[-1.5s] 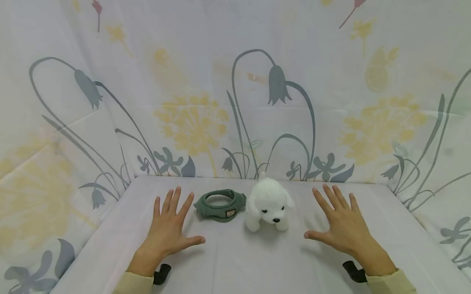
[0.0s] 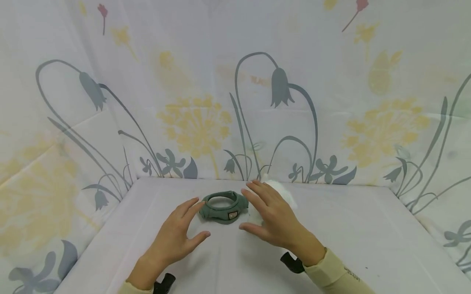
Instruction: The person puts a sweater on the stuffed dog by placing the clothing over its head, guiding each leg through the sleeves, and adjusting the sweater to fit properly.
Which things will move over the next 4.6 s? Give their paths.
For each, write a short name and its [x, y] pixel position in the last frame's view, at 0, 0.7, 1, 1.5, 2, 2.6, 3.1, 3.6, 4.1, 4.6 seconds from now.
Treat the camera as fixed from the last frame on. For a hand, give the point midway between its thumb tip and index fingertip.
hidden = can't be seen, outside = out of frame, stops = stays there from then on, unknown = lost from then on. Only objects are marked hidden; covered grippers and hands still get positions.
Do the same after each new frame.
small green sweater: [224, 210] [224, 210] [224, 210] [215, 210] [219, 212] [212, 217] [206, 219] [207, 216] [240, 201] [270, 192]
left hand: [209, 217] [202, 213] [203, 210] [213, 207] [218, 208] [211, 214] [207, 214] [206, 203] [237, 188] [263, 178]
right hand: [243, 209] [219, 208] [216, 206] [222, 206] [227, 208] [223, 211] [218, 211] [217, 201] [249, 185] [278, 180]

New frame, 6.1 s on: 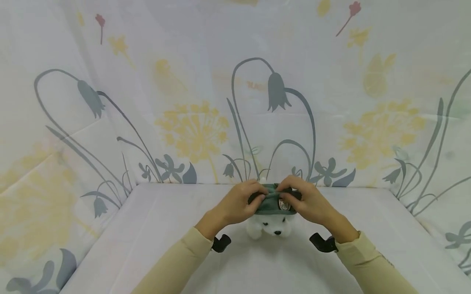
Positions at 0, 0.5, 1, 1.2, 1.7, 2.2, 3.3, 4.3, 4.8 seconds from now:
small green sweater: [273, 202] [270, 201] [270, 198] [272, 201] [273, 205] [261, 193] [260, 206] [258, 212] [259, 214]
white stuffed dog: [270, 224] [270, 224] [270, 224] [270, 219] [273, 221] [264, 222] [255, 218] [258, 208] [257, 204]
left hand: [268, 195] [262, 194] [267, 200] [269, 207] [270, 207] [257, 199] [256, 204] [249, 208] [253, 205]
right hand: [280, 194] [280, 193] [280, 199] [280, 207] [280, 212] [272, 203] [269, 207] [271, 209] [270, 205]

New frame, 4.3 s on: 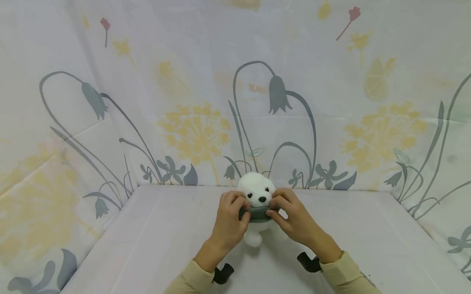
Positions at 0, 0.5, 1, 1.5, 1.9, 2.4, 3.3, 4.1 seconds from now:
small green sweater: [258, 214] [260, 216] [258, 212] [259, 210] [260, 206] [259, 201] [255, 199] [259, 207]
white stuffed dog: [258, 207] [258, 205] [258, 201] [258, 200] [259, 198] [256, 195] [247, 193] [257, 195]
left hand: [249, 209] [254, 207] [255, 208] [252, 207] [249, 212] [252, 206] [258, 207] [261, 209]
right hand: [271, 211] [271, 207] [269, 211] [264, 219] [266, 218] [265, 218] [261, 214] [261, 211]

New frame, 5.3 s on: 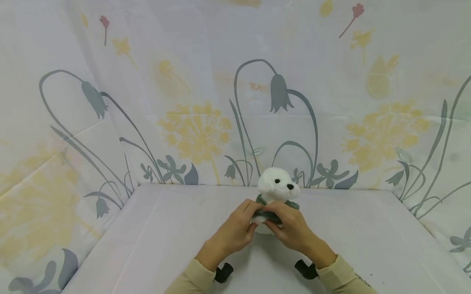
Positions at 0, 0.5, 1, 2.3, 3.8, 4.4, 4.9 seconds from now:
small green sweater: [268, 212] [265, 216] [264, 218] [266, 218] [270, 222] [264, 224] [260, 216]
white stuffed dog: [274, 201] [272, 220] [270, 222] [266, 235] [268, 232] [266, 233] [261, 229]
left hand: [263, 215] [263, 216] [260, 217] [263, 215] [259, 217] [262, 210] [250, 208]
right hand: [265, 215] [267, 214] [267, 215] [270, 212] [272, 207] [267, 210] [265, 214]

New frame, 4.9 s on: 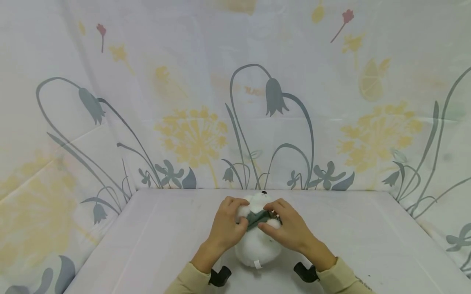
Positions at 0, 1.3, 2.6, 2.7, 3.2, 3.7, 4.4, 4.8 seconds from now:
left hand: [248, 210] [258, 219] [257, 216] [256, 216] [256, 217] [258, 219] [264, 214] [266, 217]

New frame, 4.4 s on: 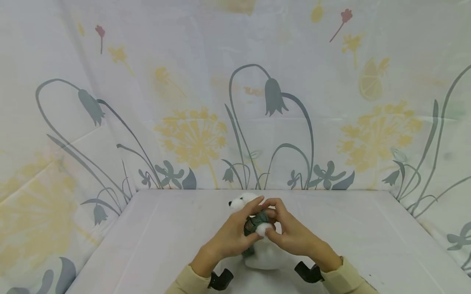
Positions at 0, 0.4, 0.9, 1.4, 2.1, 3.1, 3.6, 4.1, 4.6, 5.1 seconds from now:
left hand: [264, 214] [266, 217] [262, 221] [258, 223] [257, 222] [265, 225] [263, 223] [258, 217] stops
right hand: [266, 217] [266, 223] [264, 222] [266, 221] [265, 221] [267, 218] [268, 216] [272, 209] [263, 217] [269, 211]

